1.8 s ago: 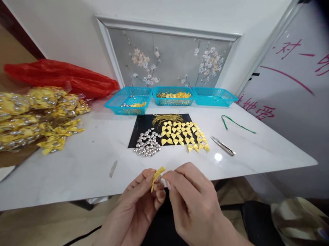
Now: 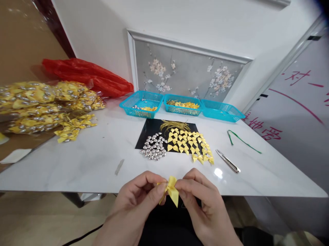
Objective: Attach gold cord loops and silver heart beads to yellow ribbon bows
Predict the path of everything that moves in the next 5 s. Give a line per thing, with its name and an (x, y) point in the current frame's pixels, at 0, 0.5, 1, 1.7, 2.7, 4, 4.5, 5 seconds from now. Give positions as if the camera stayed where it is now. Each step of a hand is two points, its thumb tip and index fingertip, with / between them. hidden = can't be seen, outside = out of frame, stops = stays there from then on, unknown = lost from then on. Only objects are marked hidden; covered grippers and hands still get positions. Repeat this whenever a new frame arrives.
yellow ribbon bow: (171, 189) (171, 191) (173, 193) (173, 195) (174, 199) (174, 183) (177, 182) (178, 182)
left hand: (167, 182)/(166, 189) (169, 185)/(168, 194) (168, 187)/(167, 194) (170, 188)/(169, 198) (169, 187)/(167, 203) (154, 156)/(156, 156) (160, 158)/(159, 152) (173, 175)/(174, 169)
right hand: (182, 188)/(169, 189) (180, 189)/(168, 194) (179, 189)/(170, 198) (177, 191)/(168, 199) (173, 194)/(166, 203) (177, 180)/(177, 192) (181, 179)/(180, 188) (180, 179)/(179, 189)

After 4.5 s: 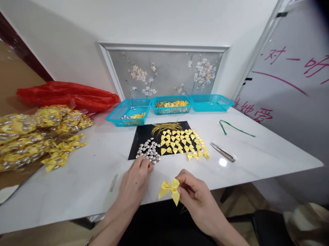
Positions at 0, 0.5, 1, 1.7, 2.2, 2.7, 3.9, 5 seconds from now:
yellow ribbon bow: (170, 189) (171, 190) (167, 193) (171, 187) (173, 187) (171, 194) (162, 194) (157, 198)
silver heart bead: hidden hidden hidden hidden (153, 191) (164, 200) stops
left hand: (155, 166)/(154, 160) (164, 184)/(166, 177) (161, 190)/(162, 182) (152, 169)/(157, 166) (154, 191)/(150, 186) (168, 199)/(160, 188) (168, 205)/(162, 189) (163, 200)/(165, 195)
right hand: (174, 185)/(174, 196) (173, 186)/(173, 196) (168, 188)/(170, 196) (174, 183)/(176, 192) (181, 187)/(180, 197) (179, 192)/(175, 201) (174, 194)/(173, 203) (178, 194)/(161, 196)

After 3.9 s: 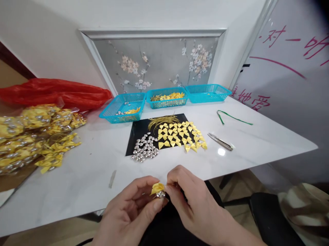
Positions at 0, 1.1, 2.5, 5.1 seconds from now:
yellow ribbon bow: (158, 189) (153, 193) (151, 187) (156, 187)
silver heart bead: (160, 195) (160, 193) (154, 192) (157, 194)
needle with yellow thread: hidden hidden (189, 196) (226, 224)
left hand: (164, 199)/(158, 183) (160, 194)/(162, 189) (156, 196)/(150, 180) (153, 185)/(159, 192)
right hand: (170, 188)/(170, 197) (174, 187)/(156, 191) (215, 168)/(207, 169) unknown

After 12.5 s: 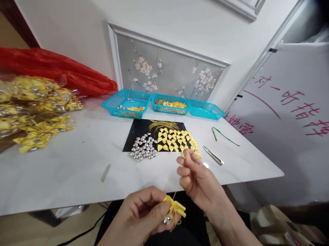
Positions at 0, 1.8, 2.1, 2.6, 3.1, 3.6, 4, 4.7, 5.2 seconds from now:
yellow ribbon bow: (174, 206) (173, 203) (173, 204) (168, 205) (168, 206) (162, 206) (164, 214) (167, 187) (166, 173)
silver heart bead: (168, 219) (173, 211) (174, 211) (171, 212) (166, 213) (157, 214) (157, 218) (162, 188) (163, 177)
needle with yellow thread: (175, 193) hidden hidden hidden hidden (171, 199) (163, 198) (175, 201) (176, 194)
right hand: (185, 153)/(187, 157) (177, 195)/(180, 210) (177, 197)/(182, 213) (173, 197)/(179, 213) (170, 199)/(176, 214) (174, 193)/(168, 198) (167, 196)/(166, 204) (169, 182)/(172, 189) (171, 166)/(168, 172)

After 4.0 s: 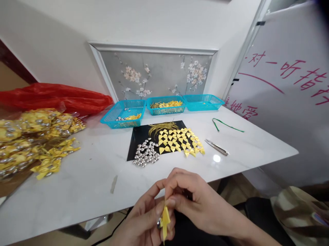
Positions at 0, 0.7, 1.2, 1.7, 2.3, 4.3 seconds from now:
yellow ribbon bow: (166, 219) (167, 190) (169, 175) (164, 171) (159, 173) (164, 170)
silver heart bead: (159, 223) (165, 192) (167, 180) (163, 176) (160, 178) (164, 174)
needle with yellow thread: (166, 202) (179, 203) (183, 194) hidden hidden hidden
left hand: (170, 203)/(171, 191) (167, 186)/(172, 183) (168, 173)/(168, 172) (160, 169)/(160, 162) (156, 172)/(160, 169) unknown
right hand: (169, 200)/(168, 208) (171, 185)/(174, 192) (174, 167)/(171, 173) (164, 135)/(165, 130) (148, 137)/(148, 131) (181, 183)/(167, 184)

